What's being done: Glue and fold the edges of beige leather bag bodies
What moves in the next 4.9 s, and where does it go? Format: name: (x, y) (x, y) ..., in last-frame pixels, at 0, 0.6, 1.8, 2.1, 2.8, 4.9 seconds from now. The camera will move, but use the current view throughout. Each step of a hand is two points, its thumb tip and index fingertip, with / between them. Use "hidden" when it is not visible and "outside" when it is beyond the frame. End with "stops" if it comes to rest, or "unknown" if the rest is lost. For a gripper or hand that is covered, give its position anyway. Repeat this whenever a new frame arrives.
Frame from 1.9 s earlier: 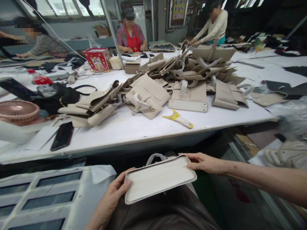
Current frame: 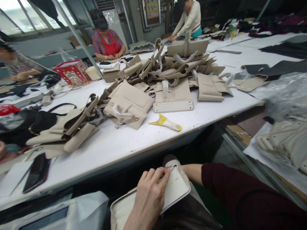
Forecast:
beige leather bag body: (151, 199) (151, 202) (154, 203) (150, 209) stops
left hand: (160, 183)/(170, 170) (166, 189)/(170, 173) (123, 194)/(131, 193) unknown

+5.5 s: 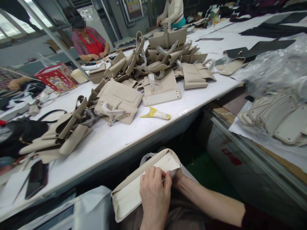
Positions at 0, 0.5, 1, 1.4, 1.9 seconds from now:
left hand: (166, 173)/(164, 180) (165, 172)/(164, 180) (165, 173)/(164, 180) (160, 182)/(162, 184) (144, 197)/(144, 200)

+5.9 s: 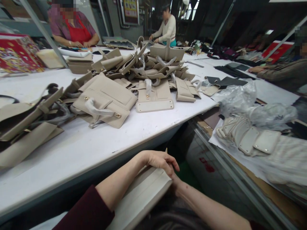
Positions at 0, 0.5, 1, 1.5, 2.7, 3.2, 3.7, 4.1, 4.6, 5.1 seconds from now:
beige leather bag body: (140, 197) (144, 197) (145, 195) (143, 192) (144, 202) (143, 199) (146, 195) (144, 197) (146, 194) (147, 195)
yellow forked tool with white handle: hidden (194, 190) (188, 188) (184, 188) (162, 153) (163, 156) (163, 158) (178, 165) (170, 155) (170, 156)
left hand: (174, 182)/(179, 174) (174, 182)/(180, 171) (175, 177)/(180, 165) (174, 177)/(181, 157) (161, 161)/(163, 164) (159, 161)/(160, 170) (162, 162)/(162, 158) (166, 167)/(159, 153) (165, 164)/(156, 152) (165, 164)/(164, 163)
right hand: (160, 166)/(160, 170) (189, 184)/(193, 191) (180, 182)/(184, 189) (174, 180)/(180, 192) (156, 154)/(153, 163) unknown

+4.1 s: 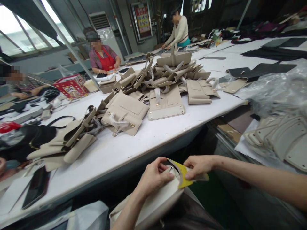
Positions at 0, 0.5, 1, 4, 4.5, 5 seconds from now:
yellow forked tool with white handle: (187, 174) (178, 163) (179, 164) (111, 202) stops
left hand: (173, 176)/(167, 161) (172, 172)/(166, 159) (171, 172)/(172, 171) unknown
right hand: (187, 179)/(191, 177) (166, 158)/(175, 157) (165, 159)/(175, 157) (90, 224)/(107, 201) (92, 229)/(109, 203) (93, 226)/(110, 203)

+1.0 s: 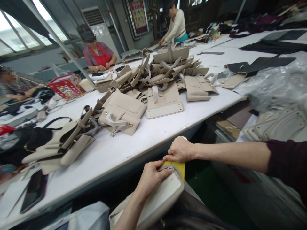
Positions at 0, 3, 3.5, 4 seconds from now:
yellow forked tool with white handle: (178, 163) (111, 204) stops
right hand: (164, 158)/(174, 156) (89, 227)/(106, 203) outside/(108, 205) (93, 229)/(109, 205)

